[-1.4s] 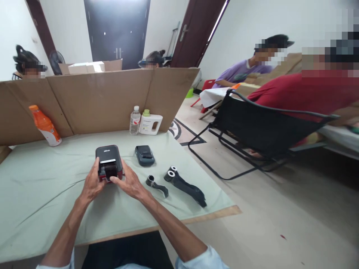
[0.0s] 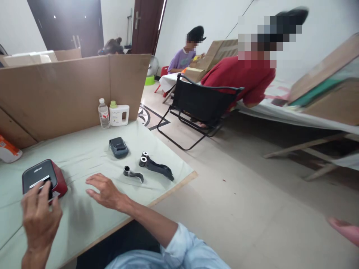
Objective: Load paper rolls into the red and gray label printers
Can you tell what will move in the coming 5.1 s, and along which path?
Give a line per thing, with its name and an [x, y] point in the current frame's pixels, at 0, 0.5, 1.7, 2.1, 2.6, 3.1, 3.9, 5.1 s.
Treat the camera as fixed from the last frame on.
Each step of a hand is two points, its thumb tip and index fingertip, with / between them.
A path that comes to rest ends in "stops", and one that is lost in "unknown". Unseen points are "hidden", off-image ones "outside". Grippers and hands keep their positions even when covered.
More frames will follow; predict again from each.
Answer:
small gray label printer: [118, 147] [117, 147] [93, 166] stops
left hand: [58, 196]/[51, 178] [115, 161]/[109, 142] [90, 180]/[80, 164] [90, 181]/[86, 167] [89, 181]/[87, 169] [83, 174]/[88, 168] [84, 163]/[83, 159] [85, 166]/[84, 159]
right hand: [85, 192]/[82, 186] [120, 147]/[126, 139] [96, 178]/[97, 160] stops

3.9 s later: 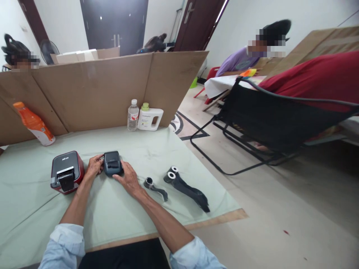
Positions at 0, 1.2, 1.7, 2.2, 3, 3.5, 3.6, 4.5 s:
left hand: [105, 159]/[104, 154] [105, 161]/[104, 154] [105, 162]/[104, 155] [105, 161]/[103, 155] [105, 162]/[107, 152] [105, 149]/[107, 150] [106, 154]/[108, 150] [106, 158]/[108, 148]

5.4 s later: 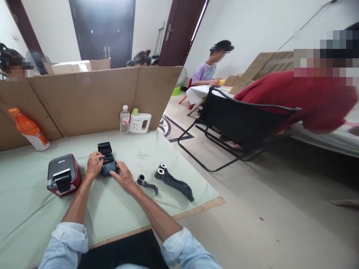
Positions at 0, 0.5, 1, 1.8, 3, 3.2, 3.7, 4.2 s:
small roll with black paper tail: [144, 182] [144, 182] [144, 182] [145, 182] [118, 173] [110, 162] [108, 160] [105, 161]
white printed paper roll: [107, 158] [108, 160] [115, 173] [160, 177] [146, 175] stops
left hand: [102, 159]/[106, 158] [104, 157]/[104, 160] [113, 180]/[112, 177] [139, 180]/[146, 181] [111, 172]/[117, 169] [104, 162]/[109, 158] [105, 160]/[108, 157] [97, 162]/[102, 153]
right hand: [111, 172]/[113, 161] [111, 165]/[112, 155] [112, 170]/[111, 172] [163, 170]/[160, 173] [124, 175]/[115, 174] [116, 164]/[108, 163] [112, 160]/[107, 160] [110, 166]/[106, 164]

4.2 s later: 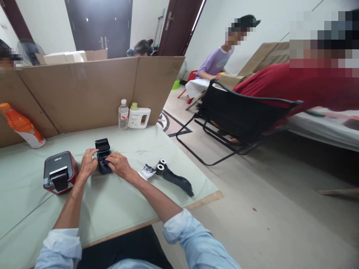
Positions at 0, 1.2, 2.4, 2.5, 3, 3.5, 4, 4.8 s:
small gray label printer: [104, 158] [105, 161] [108, 161] [109, 160] [110, 160] [109, 161] [109, 162] [126, 147]
left hand: [94, 159]/[99, 150] [99, 166]/[101, 157] [105, 173]/[103, 157] [106, 172]/[104, 157] [106, 171]/[104, 156] [107, 172]/[103, 157] [105, 174]/[102, 154] [125, 157]/[122, 138]
right hand: [108, 163]/[104, 161] [107, 171]/[105, 161] [108, 173]/[113, 153] [109, 172]/[114, 153] [110, 171]/[114, 154] [110, 171]/[113, 154] [110, 172]/[113, 154] [111, 167]/[107, 155]

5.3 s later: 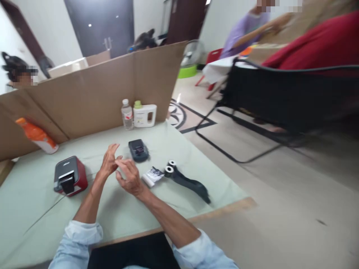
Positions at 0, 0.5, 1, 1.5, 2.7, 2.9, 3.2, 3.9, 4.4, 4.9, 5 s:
red and black label printer: [70, 176] [70, 176] [67, 180] [96, 168] [105, 166] [105, 165] [106, 165] [106, 164] [106, 166] stops
left hand: [120, 157]/[120, 145] [53, 181]/[41, 174] [60, 183]/[60, 177] [89, 171]/[88, 161] [98, 180]/[96, 170] [99, 179]/[96, 170] [99, 179]/[97, 169] [101, 180]/[96, 167] [104, 188]/[93, 172] [101, 191]/[91, 176] [99, 192]/[91, 178]
right hand: [116, 172]/[110, 162] [111, 178]/[109, 167] [68, 200]/[69, 173] [102, 182]/[101, 164] [110, 180]/[115, 161] [110, 180]/[115, 161] [111, 179]/[116, 160] [113, 179]/[116, 160] [114, 184]/[118, 163] [120, 190]/[119, 170] [123, 195]/[120, 175]

